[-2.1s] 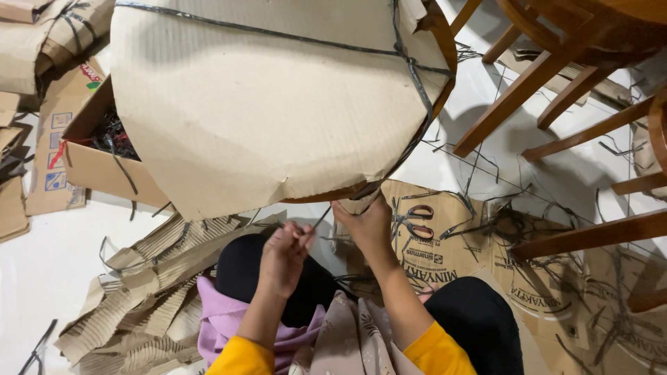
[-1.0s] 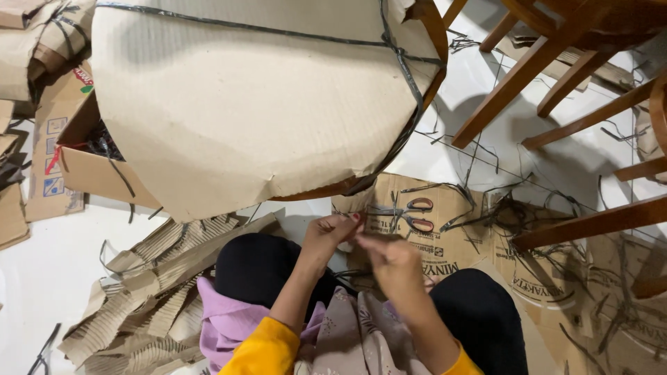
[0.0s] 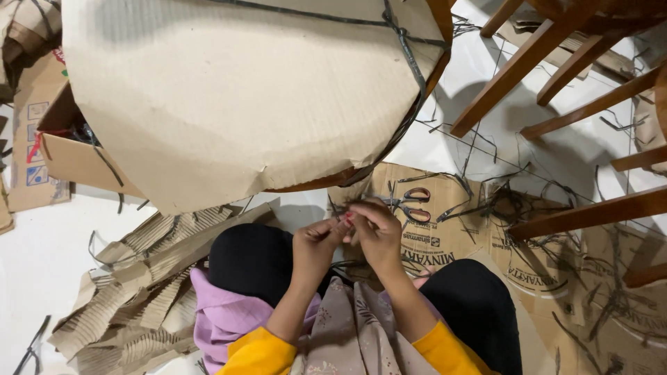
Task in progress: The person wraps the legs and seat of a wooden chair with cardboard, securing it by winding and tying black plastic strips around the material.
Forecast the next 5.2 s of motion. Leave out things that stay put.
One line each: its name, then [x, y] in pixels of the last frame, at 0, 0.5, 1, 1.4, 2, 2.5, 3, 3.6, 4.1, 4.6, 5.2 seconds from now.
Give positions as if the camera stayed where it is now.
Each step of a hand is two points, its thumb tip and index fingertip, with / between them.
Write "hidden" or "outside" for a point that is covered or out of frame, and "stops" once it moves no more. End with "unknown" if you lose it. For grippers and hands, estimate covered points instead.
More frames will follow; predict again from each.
left hand: [350, 220]/[351, 227] [358, 232]/[356, 227] [338, 213]/[345, 226] [314, 195]/[319, 207] [318, 199]/[314, 204] [334, 212]/[330, 216] [334, 211]/[336, 207] [350, 210]/[347, 206] [348, 214]/[343, 209] stops
right hand: [352, 210]/[348, 208] [353, 217]/[352, 220] [363, 221]/[363, 233] [360, 225]/[359, 238] [364, 211]/[380, 225] [353, 217]/[369, 228] [357, 214]/[357, 212] [341, 235]/[344, 231] [358, 219]/[357, 212] [346, 210]/[346, 204] [349, 209]/[348, 205]

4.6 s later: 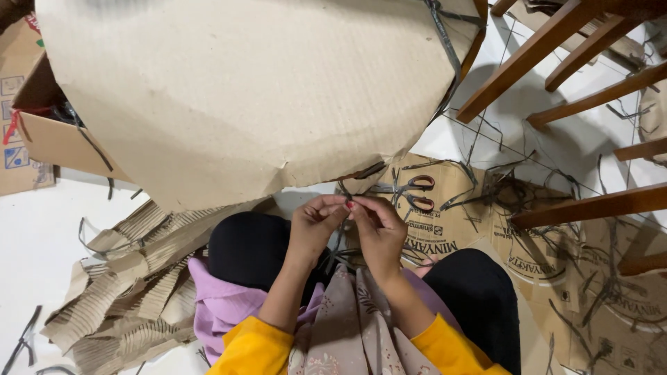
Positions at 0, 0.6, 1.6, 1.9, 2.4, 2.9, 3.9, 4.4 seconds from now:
black plastic strip: [348, 199] [351, 200] [356, 200] [358, 195] [363, 200] stops
black plastic strip: hidden hidden hidden hidden [398, 245] [375, 244] [377, 186] [348, 201]
left hand: [351, 205]/[348, 198] [353, 208]/[349, 201] [335, 189]/[334, 189] [332, 186]/[331, 188] [381, 273]/[380, 269] [378, 278]/[383, 272] [319, 221]/[316, 210] [327, 203]/[329, 195]
right hand: [355, 204]/[355, 198] [357, 203]/[357, 198] [382, 200]/[377, 200] [386, 193]/[383, 192] [403, 253]/[411, 256] [372, 237]/[384, 238] [390, 192]/[381, 186] [363, 194]/[365, 197]

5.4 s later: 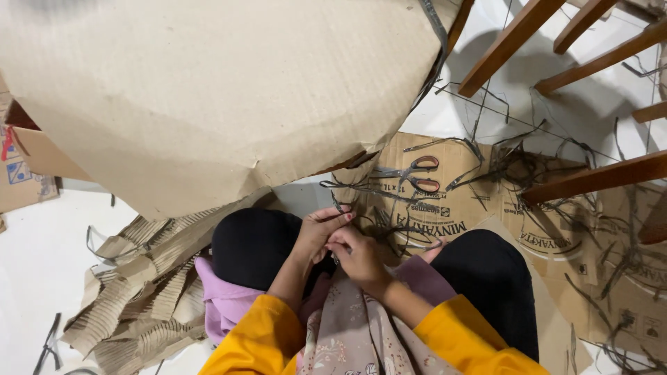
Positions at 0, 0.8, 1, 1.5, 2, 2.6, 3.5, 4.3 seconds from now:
left hand: [353, 214]/[349, 208] [350, 217]/[347, 212] [347, 220]/[344, 216] [341, 214]/[342, 209] [334, 209]/[340, 209] [324, 202]/[324, 205] [347, 207]/[348, 204] [346, 203]/[347, 203]
right hand: [326, 243]/[328, 239] [354, 209]/[353, 210] [349, 205]/[348, 202] [347, 220]/[348, 214] [351, 212]/[346, 207] [374, 191]/[369, 191] [351, 220]/[350, 216] [352, 221]/[352, 216]

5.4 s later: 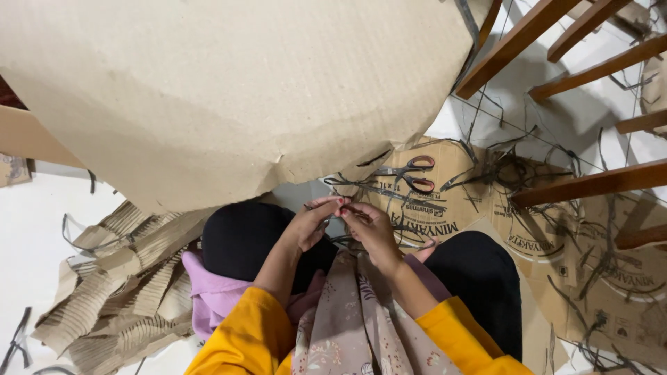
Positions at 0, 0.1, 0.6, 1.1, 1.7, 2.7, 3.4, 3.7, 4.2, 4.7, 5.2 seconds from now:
right hand: [342, 208]/[341, 206] [340, 209]/[339, 208] [356, 210]/[355, 208] [350, 199]/[359, 197] [348, 212]/[349, 207] [352, 203]/[350, 198] [352, 203]/[353, 196] [352, 206]/[353, 199] [355, 206]/[351, 202] [351, 207]/[351, 202] [365, 200]/[363, 198]

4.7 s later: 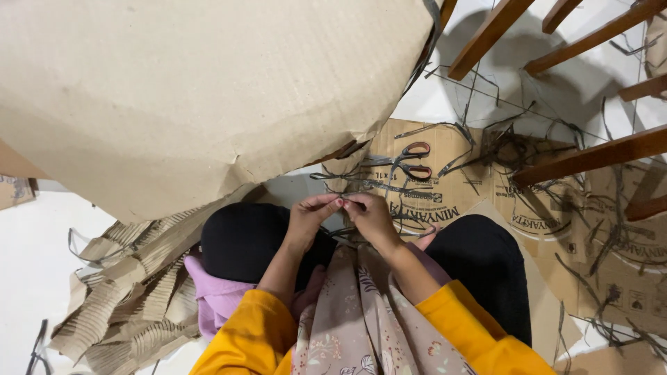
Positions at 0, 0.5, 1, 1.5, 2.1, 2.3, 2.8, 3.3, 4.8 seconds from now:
black plastic strip: [342, 197] [342, 194] [342, 193] [335, 200] [342, 173] [343, 163] [343, 174] [339, 170] [351, 161]
left hand: [345, 200]/[339, 195] [330, 191]/[328, 191] [337, 202]/[323, 189] [333, 201]/[327, 198] [349, 175]/[339, 163] [348, 168]/[336, 151] [349, 169]/[341, 167] [342, 189]/[326, 176] [372, 221]/[374, 217]
right hand: [344, 202]/[344, 197] [356, 194]/[353, 192] [367, 179]/[366, 167] [333, 210]/[336, 204] [341, 182]/[343, 182] [339, 170]/[341, 170] [339, 181]/[345, 180] [406, 225]/[407, 223] [412, 212]/[411, 181]

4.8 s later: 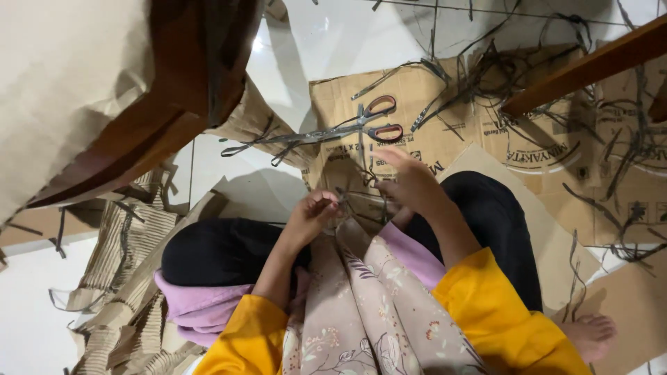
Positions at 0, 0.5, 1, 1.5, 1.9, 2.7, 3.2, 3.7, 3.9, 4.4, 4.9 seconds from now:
black plastic strip: [356, 195] [322, 188] [296, 165] [351, 171] [361, 115] [306, 153] [316, 176] [308, 182] [315, 177] [314, 176] [299, 170]
left hand: [338, 206]/[340, 200] [282, 193]/[288, 190] [247, 187]/[253, 182] [332, 242]/[333, 244] [270, 191]/[268, 180] [261, 155]/[270, 158] [312, 173]/[312, 173] [313, 173]/[312, 169] [316, 176]/[314, 171] [323, 184]/[318, 183] [285, 168]/[284, 161]
right hand: [379, 187]/[369, 152] [360, 184]/[367, 186] [384, 185]/[382, 187] [369, 187]/[368, 182] [390, 136]/[386, 129] [314, 130]/[325, 119] [328, 175]/[325, 174] [304, 197]/[308, 198] [315, 181]/[322, 174] [315, 178]/[319, 162] [307, 183]/[304, 175]

